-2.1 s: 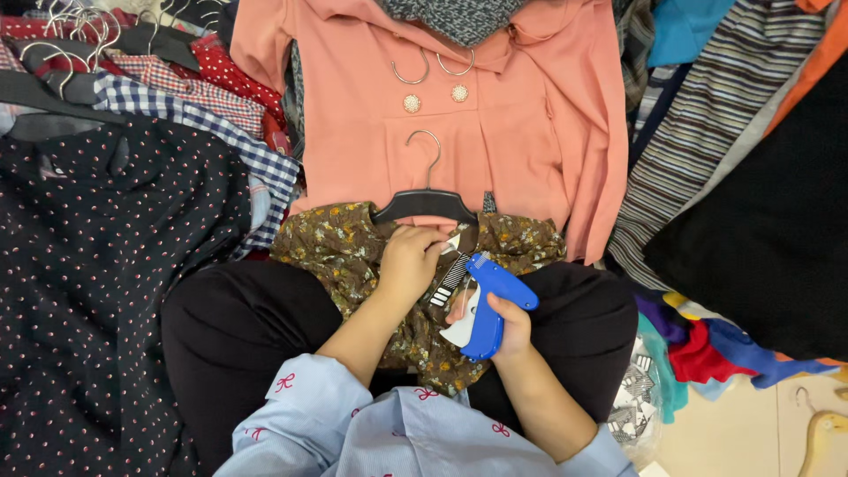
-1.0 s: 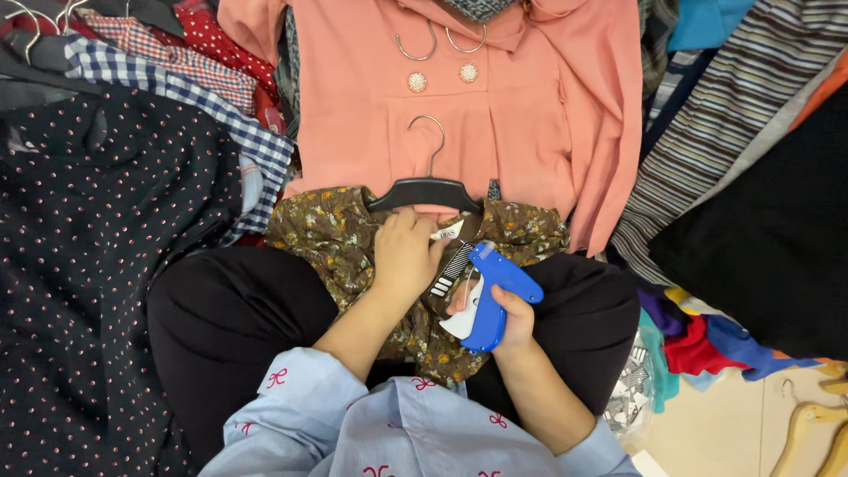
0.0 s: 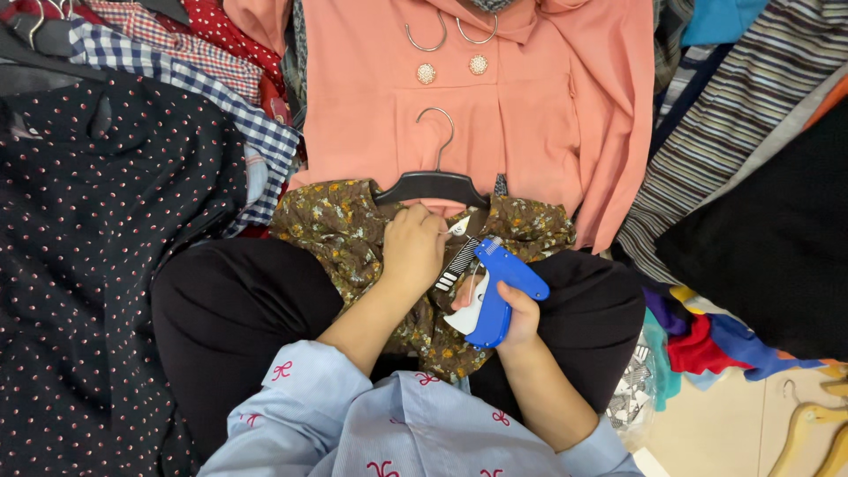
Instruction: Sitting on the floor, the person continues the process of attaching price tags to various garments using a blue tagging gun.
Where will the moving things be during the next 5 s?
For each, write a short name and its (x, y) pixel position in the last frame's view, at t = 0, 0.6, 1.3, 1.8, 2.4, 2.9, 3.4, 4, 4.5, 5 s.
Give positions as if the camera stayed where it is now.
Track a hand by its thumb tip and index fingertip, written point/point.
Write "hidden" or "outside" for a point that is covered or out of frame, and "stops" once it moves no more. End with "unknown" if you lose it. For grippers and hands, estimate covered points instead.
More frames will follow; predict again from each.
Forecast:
blue tagging gun: (497, 290) (496, 295) (492, 297) (490, 297) (491, 295) (490, 297) (487, 292) (481, 280) stops
brown floral blouse on hanger: (421, 282) (415, 289) (414, 292) (415, 292) (414, 292) (414, 291) (418, 295) (421, 297) stops
striped price tag: (457, 265) (449, 267) (441, 269) (440, 270) (442, 266) (442, 267) (450, 253) (453, 257) hidden hidden
left hand: (448, 246)/(441, 242) (447, 255)/(444, 242) (443, 255)/(444, 245) (443, 254)/(443, 246) (445, 250)/(443, 245) (444, 251)/(444, 247) (447, 255)/(448, 257) (456, 275)/(458, 248) (457, 269)/(460, 247) (453, 250)/(453, 241)
right hand: (500, 293)/(472, 268) (501, 302)/(469, 272) (491, 305)/(460, 272) (488, 308)/(458, 271) (493, 305)/(461, 268) (492, 305)/(460, 270) (495, 299)/(457, 260) (477, 278)/(457, 279) (480, 275)/(458, 283) (476, 271)/(457, 271)

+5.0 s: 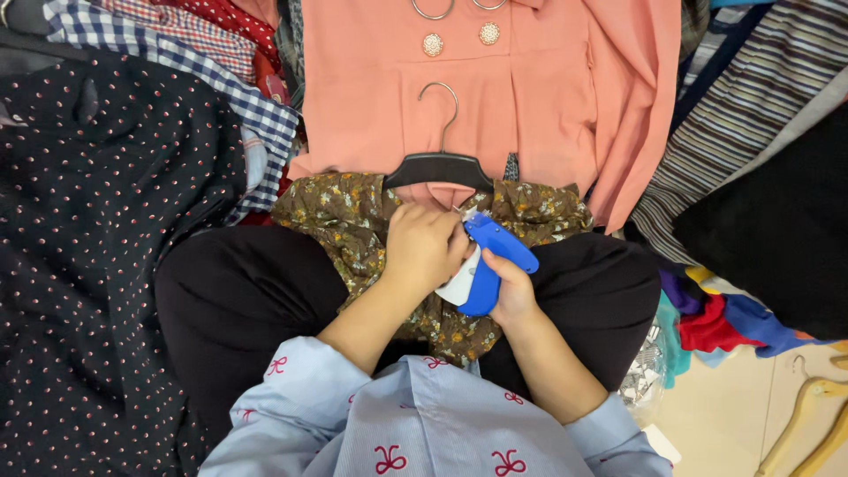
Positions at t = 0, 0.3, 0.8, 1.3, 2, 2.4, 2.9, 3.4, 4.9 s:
blue tagging gun: (488, 262) (490, 265) (502, 275) (595, 308) (547, 310) (547, 310) (547, 310) (547, 310) hidden
brown floral blouse on hanger: (431, 289) (424, 280) (438, 308) (440, 285) (410, 337) (402, 343) (435, 305) (407, 263) outside
striped price tag: hidden hidden (450, 230) (445, 214) (439, 239) (447, 244) (479, 222) (456, 189) (23, 155)
left hand: (461, 235)/(461, 226) (450, 209)/(440, 215) (449, 210)/(444, 210) (373, 205)/(362, 189) (276, 208)/(256, 169) (266, 199)/(112, 139) (443, 349)/(425, 302) (436, 334)/(414, 354) (87, 332)/(85, 319)
right hand: (484, 255)/(465, 255) (489, 260)/(467, 266) (496, 293)/(475, 286) (602, 318)/(650, 306) (538, 219)/(555, 186) (541, 215)/(564, 189) (563, 196)/(580, 171) (542, 165)/(562, 141) (169, 156)/(183, 114)

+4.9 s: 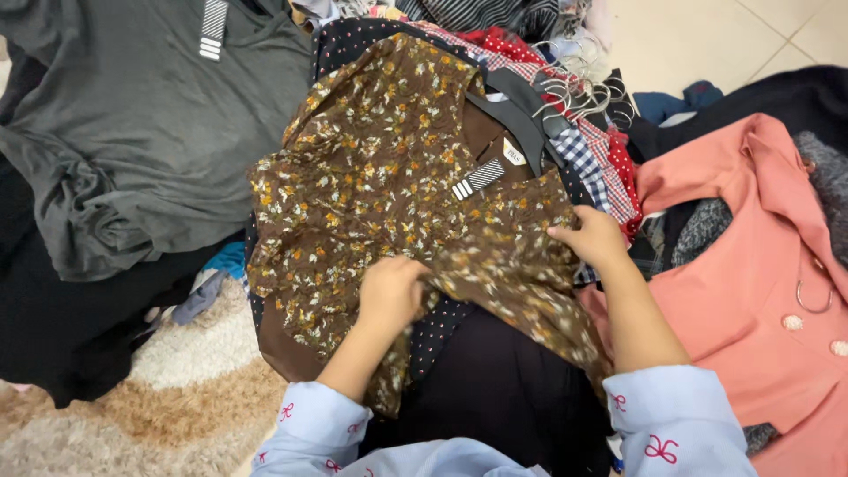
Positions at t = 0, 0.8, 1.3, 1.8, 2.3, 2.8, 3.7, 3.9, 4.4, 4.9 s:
blue tagging gun: hidden hidden hidden hidden hidden hidden (674, 443) (654, 432) outside outside
brown floral blouse on hanger: (404, 205) (386, 207) (404, 194) (417, 193) (399, 196) (443, 192) (472, 265) stops
salmon pink jacket on hanger: (755, 298) (755, 298) (755, 298) (755, 298) (755, 298) (755, 298) (727, 323) (734, 317) (746, 321) (702, 319)
striped price tag: (478, 179) (486, 176) (494, 186) (482, 187) (495, 182) stops
left hand: (418, 289)/(427, 283) (415, 284)/(413, 298) (491, 300)/(492, 279) (317, 254)/(309, 268) (311, 235)/(308, 233) (440, 281)/(428, 248) (681, 330)/(656, 299) (672, 329)/(647, 299) (669, 350)/(649, 323) (728, 330)/(698, 290)
right hand: (551, 239)/(572, 223) (560, 212)/(577, 208) (555, 219)/(581, 195) (521, 225)/(534, 188) (529, 230)/(545, 196) (555, 250)/(564, 220) (666, 441)/(677, 433) (657, 425)/(655, 426) outside/(782, 463) outside

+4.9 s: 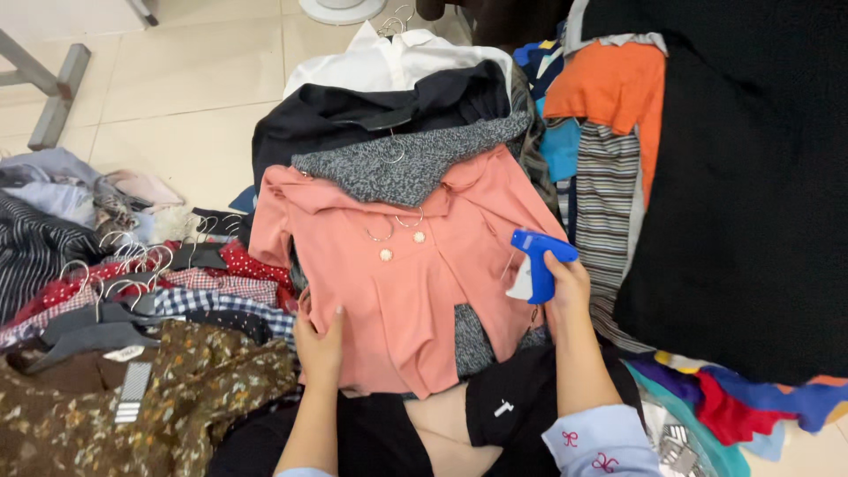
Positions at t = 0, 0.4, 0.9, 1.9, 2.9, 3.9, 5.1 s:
blue tagging gun: (537, 262) (491, 276) (592, 322) (548, 406) (538, 386) (610, 431) (609, 425)
salmon pink jacket on hanger: (411, 272) (397, 262) (416, 290) (411, 352) (427, 337) (412, 341) (416, 326)
left hand: (348, 303)/(320, 296) (348, 306)/(339, 320) (353, 357)/(338, 335) (416, 403)/(412, 385) (413, 337)/(412, 338) (433, 408)/(428, 397) outside
right hand: (549, 262)/(558, 251) (498, 261)/(498, 265) (631, 305)/(598, 286) (580, 389)/(555, 382) (557, 376)/(545, 367) (630, 418)/(645, 403) outside

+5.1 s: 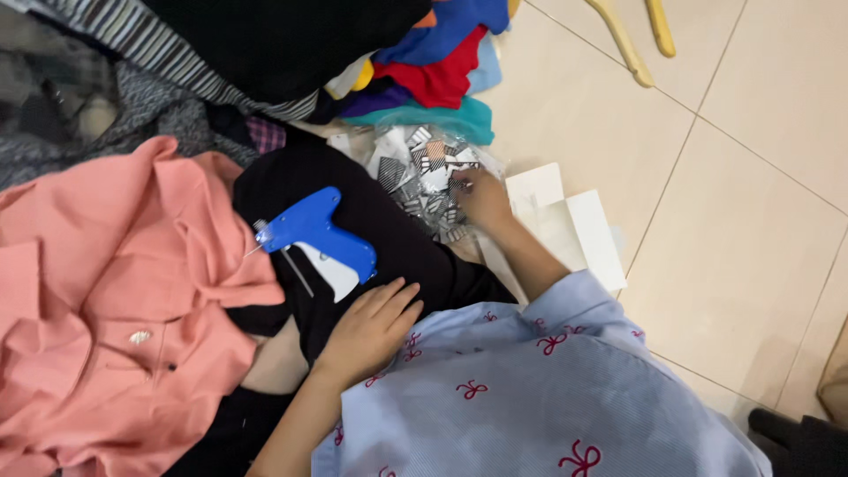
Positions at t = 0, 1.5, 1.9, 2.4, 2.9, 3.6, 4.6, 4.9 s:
blue tagging gun: (315, 240) (315, 240) (315, 240) (321, 231) (212, 351) (218, 351) (177, 382) (138, 371)
striped price tag: hidden (302, 331) (235, 411) (170, 387) (168, 401) (182, 393) (121, 439) (97, 419)
left hand: (413, 326)/(423, 310) (302, 397)/(264, 373) (240, 418)/(252, 422) (183, 395)/(154, 386) (186, 410)/(157, 396) (199, 406)/(178, 390) (134, 441)/(108, 426) (107, 428)/(101, 409)
right hand: (459, 198)/(458, 184) (314, 299)/(312, 277) (288, 374)/(289, 363) (329, 282)/(355, 240) (222, 387)/(232, 357) (229, 384)/(238, 355) (207, 404)/(193, 393) (134, 405)/(122, 388)

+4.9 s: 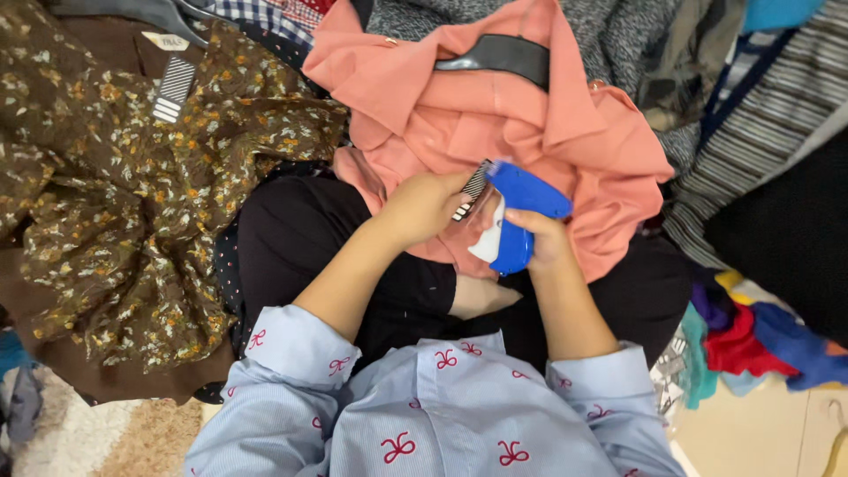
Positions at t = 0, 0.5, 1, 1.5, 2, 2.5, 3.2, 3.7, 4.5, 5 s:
blue tagging gun: (518, 212) (535, 196) (526, 195) (532, 196) (534, 202) (512, 165) (492, 171) (499, 198) (576, 140) (589, 141)
salmon pink jacket on hanger: (493, 146) (494, 138) (489, 138) (494, 136) (511, 141) (506, 130) (492, 128) (496, 129) (490, 106) (495, 133)
striped price tag: (470, 192) (485, 163) (475, 176) (476, 178) (475, 190) (452, 155) (437, 173) (442, 199) (523, 130) (528, 136)
left hand: (469, 204)/(475, 190) (385, 103)/(379, 96) (370, 97)/(372, 98) (413, 117)/(397, 116) (418, 103)/(420, 118) (423, 105)/(410, 89) (426, 106)/(414, 90) (434, 127)/(419, 104) (419, 103)/(392, 83) (520, 115)/(514, 116)
right hand: (496, 220)/(494, 201) (531, 215)/(515, 179) (524, 220)/(508, 207) (525, 222)/(507, 206) (527, 235)/(499, 199) (513, 191)/(478, 153) (502, 197)/(465, 157) (512, 214)/(486, 186) (591, 161)/(555, 113) (597, 154)/(555, 115)

